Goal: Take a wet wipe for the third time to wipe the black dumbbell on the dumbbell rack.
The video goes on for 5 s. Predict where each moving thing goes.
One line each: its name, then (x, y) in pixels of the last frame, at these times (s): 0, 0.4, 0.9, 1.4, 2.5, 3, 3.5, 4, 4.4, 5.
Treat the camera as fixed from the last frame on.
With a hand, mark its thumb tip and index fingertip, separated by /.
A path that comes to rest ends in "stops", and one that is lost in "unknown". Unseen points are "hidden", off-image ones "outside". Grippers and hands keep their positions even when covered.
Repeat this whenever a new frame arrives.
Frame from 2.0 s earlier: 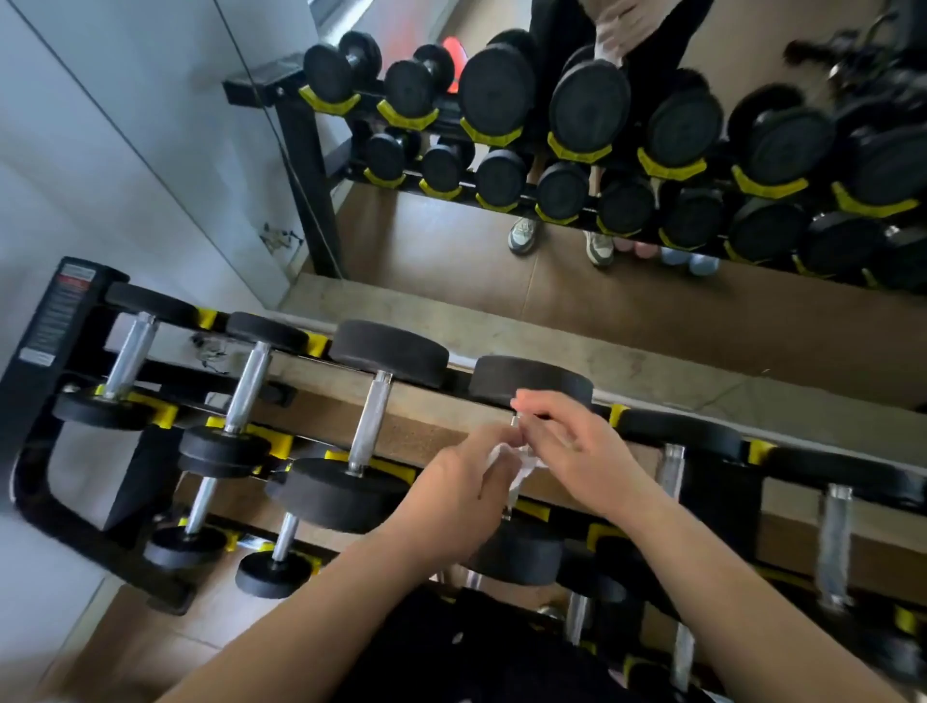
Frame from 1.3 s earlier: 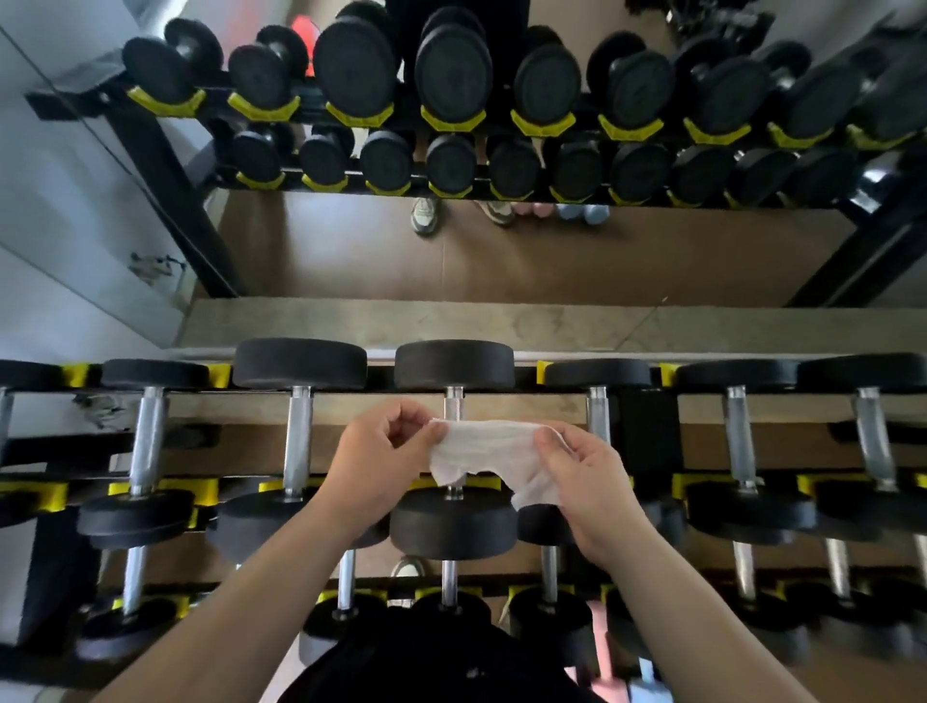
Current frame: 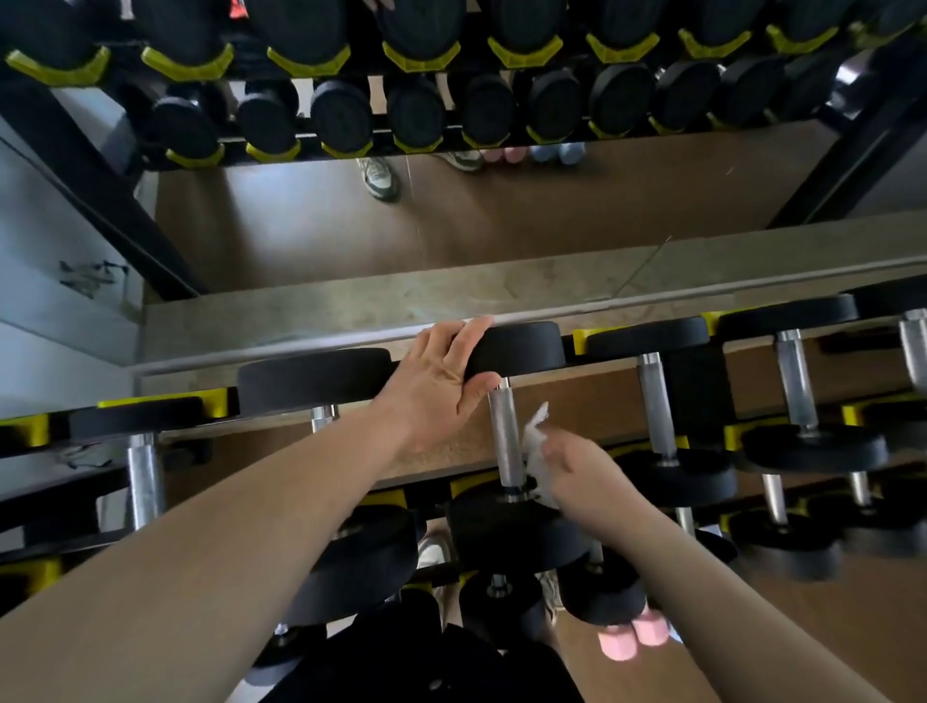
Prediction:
white wet wipe: (537, 452) (501, 433) (515, 393) (541, 458) (536, 428) (520, 409) (520, 390) (489, 455) (526, 394) (499, 401)
left hand: (492, 371)/(483, 313) (505, 350)/(492, 321) stops
right hand: (545, 458)/(531, 444) (501, 450)/(518, 396) (507, 422)/(511, 397) (555, 450)/(550, 440) (526, 484)/(510, 443) (504, 449)/(508, 389) (506, 424)/(510, 390) (520, 447)/(512, 445) (568, 388)/(569, 356) (496, 459)/(477, 409)

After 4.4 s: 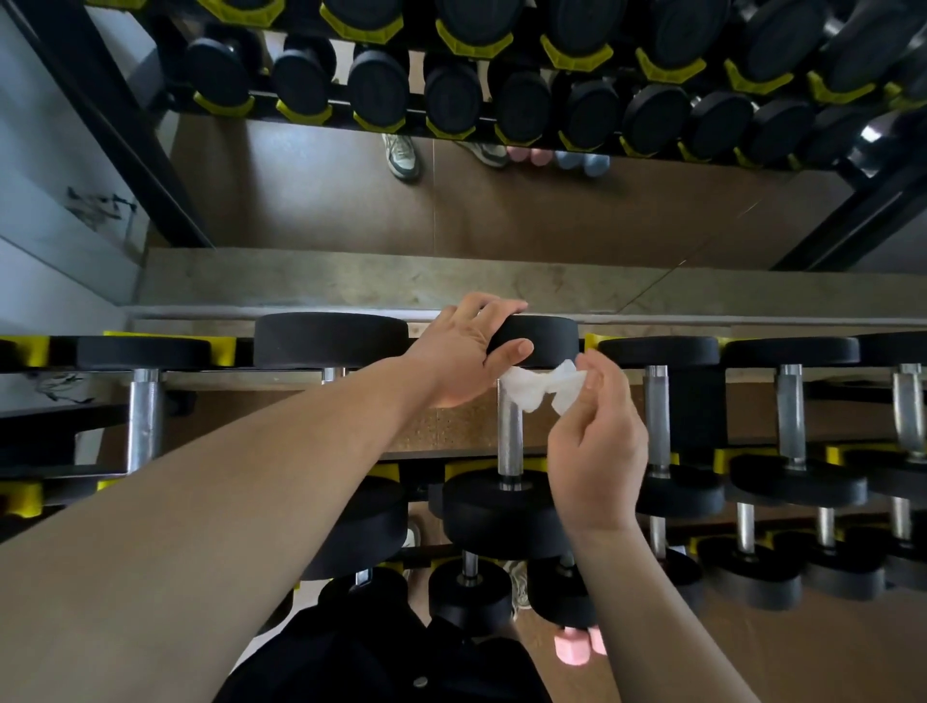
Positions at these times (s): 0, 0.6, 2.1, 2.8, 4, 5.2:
white wet wipe: (545, 386) (509, 391) (527, 406) (556, 410) (518, 379) (515, 404)
right hand: (588, 384)/(591, 355) (499, 446)/(486, 395) (559, 427)/(553, 396) (553, 429)/(545, 401) (490, 430)/(490, 381) (515, 454)/(505, 416)

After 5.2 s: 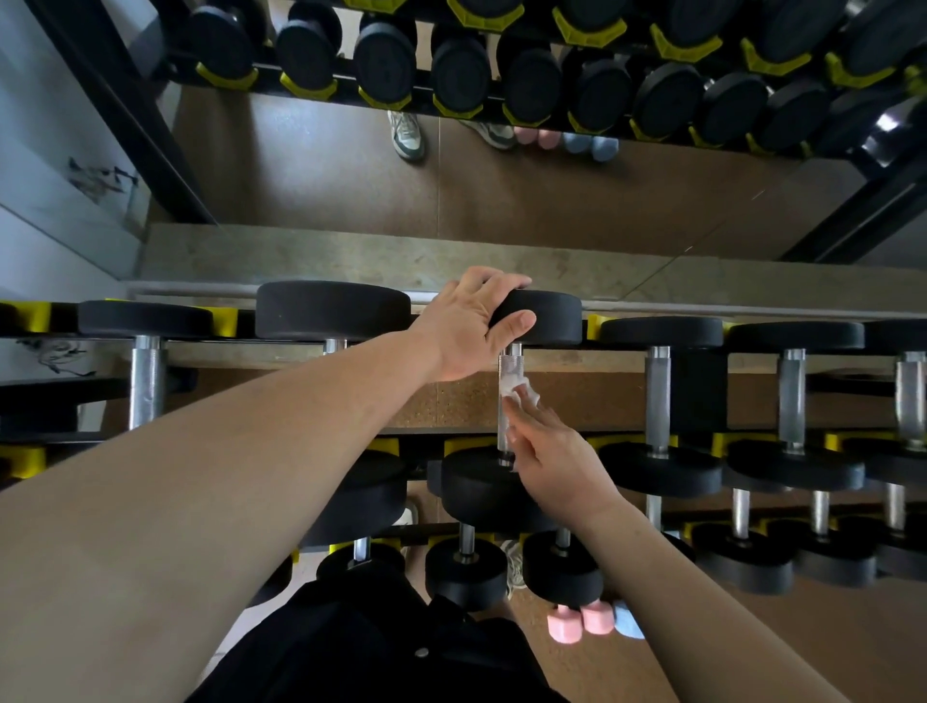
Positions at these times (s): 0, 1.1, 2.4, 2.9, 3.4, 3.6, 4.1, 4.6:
white wet wipe: (516, 380) (507, 369) (525, 365) (509, 459) (493, 492) (381, 478) (250, 417) (236, 406)
left hand: (528, 312)/(525, 278) (524, 312)/(522, 280) (506, 495)/(486, 440) (505, 517)/(492, 453) (470, 500)/(467, 492) (367, 456)/(358, 470) (228, 352)/(252, 375) (248, 374)/(249, 370)
right hand: (514, 429)/(505, 392) (494, 422)/(491, 382) (515, 421)/(502, 375) (534, 482)/(515, 484) (529, 460)/(499, 448) (465, 448)/(444, 431) (282, 300)/(300, 267) (245, 399)/(242, 383)

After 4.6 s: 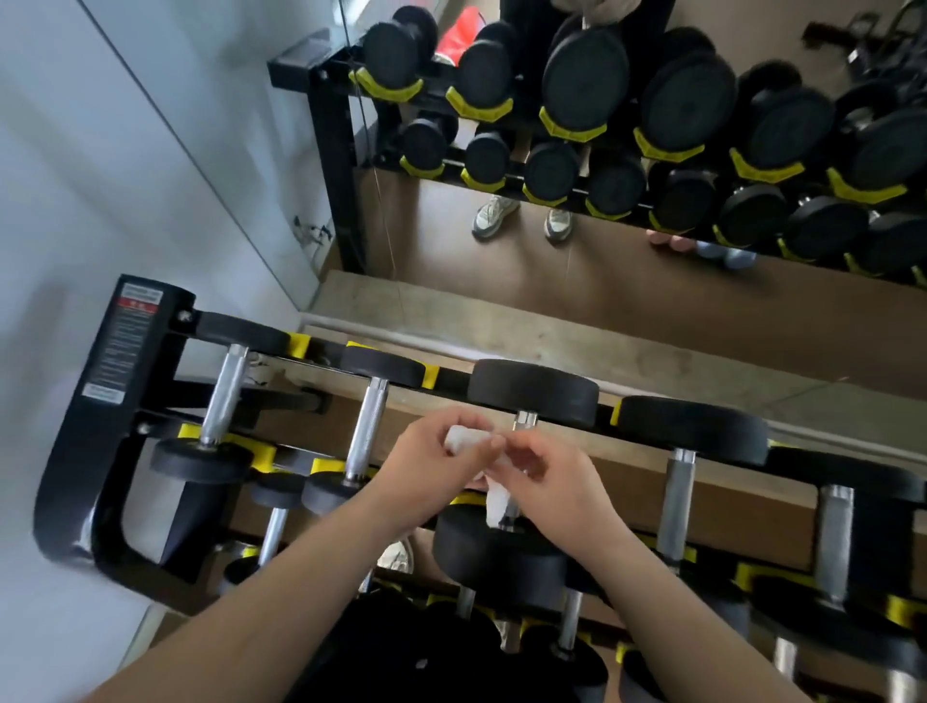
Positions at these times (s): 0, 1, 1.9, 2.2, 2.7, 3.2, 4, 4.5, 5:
white wet wipe: (482, 461) (458, 438) (498, 477) (504, 450) (467, 451) (484, 476) (490, 420) (487, 459) (477, 465)
left hand: (500, 438)/(496, 433) (439, 411)/(452, 425) (479, 511)/(507, 481) (498, 450)/(499, 429) (447, 436)/(450, 435) (474, 497)/(491, 507) (512, 432)/(515, 417) (471, 452)/(466, 435) (455, 457)/(457, 469)
right hand: (490, 457)/(486, 442) (523, 391)/(527, 368) (525, 346)/(532, 375) (529, 348)/(539, 375) stops

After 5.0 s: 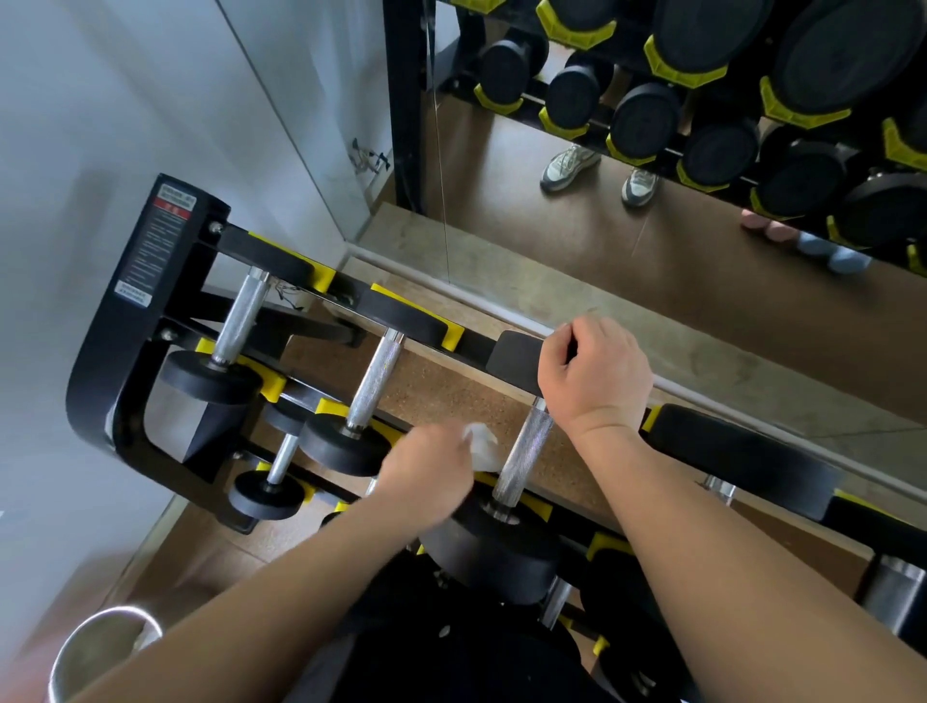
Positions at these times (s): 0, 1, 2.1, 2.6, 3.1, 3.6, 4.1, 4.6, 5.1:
white wet wipe: (481, 446) (494, 448) (530, 484) (577, 567) (527, 456) (611, 472) (519, 434) (513, 492) (499, 463)
left hand: (459, 433)/(459, 446) (510, 493)/(518, 444) (533, 517)/(545, 500) (544, 513)/(554, 531) (498, 544)/(501, 505) (499, 540)/(502, 494) (497, 546)/(499, 493) (494, 564)/(484, 486) (494, 566)/(485, 487)
right hand: (569, 332)/(572, 361) (571, 333)/(571, 363) (568, 479)/(551, 440) (602, 521)/(568, 517) (534, 480)/(535, 450) (642, 449)/(625, 488) (511, 459)/(510, 437) (504, 517)/(501, 524) (506, 490)/(493, 469)

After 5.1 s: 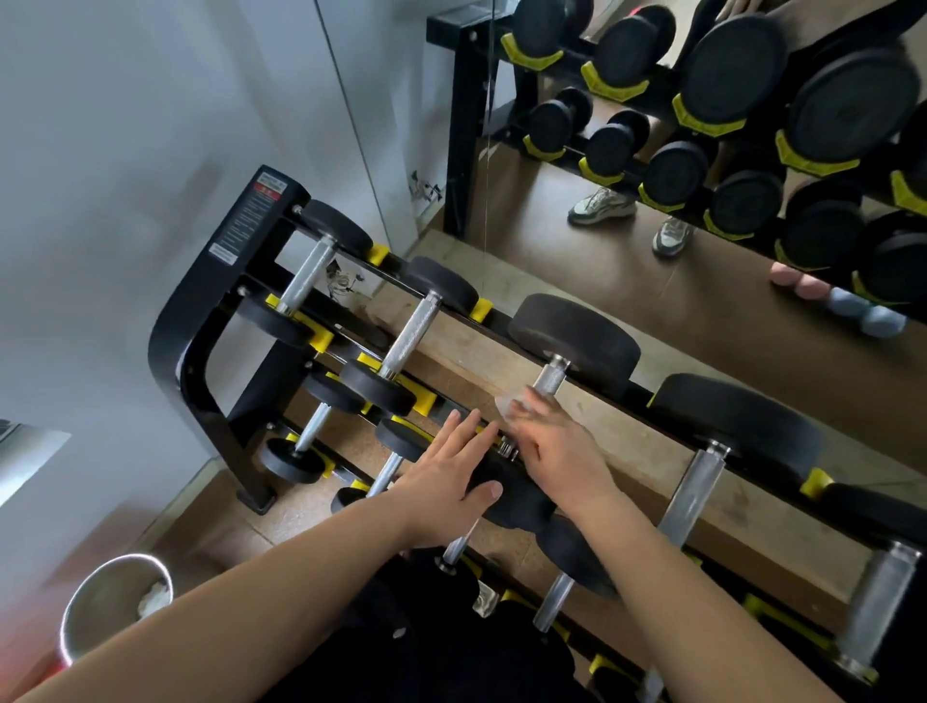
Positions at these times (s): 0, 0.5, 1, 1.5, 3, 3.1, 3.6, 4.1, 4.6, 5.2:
white wet wipe: (510, 406) (546, 373) (564, 459) (562, 380) (532, 435) (535, 436) (560, 386) (557, 374) (566, 443) (540, 436)
right hand: (514, 428)/(504, 414) (539, 408)/(532, 401) (589, 413)/(581, 447) (551, 400)/(537, 398) (527, 443)/(513, 468) (538, 443)/(538, 479) (514, 428)/(502, 429) (554, 391)/(544, 414) (595, 422)/(575, 441) (532, 441)/(523, 466)

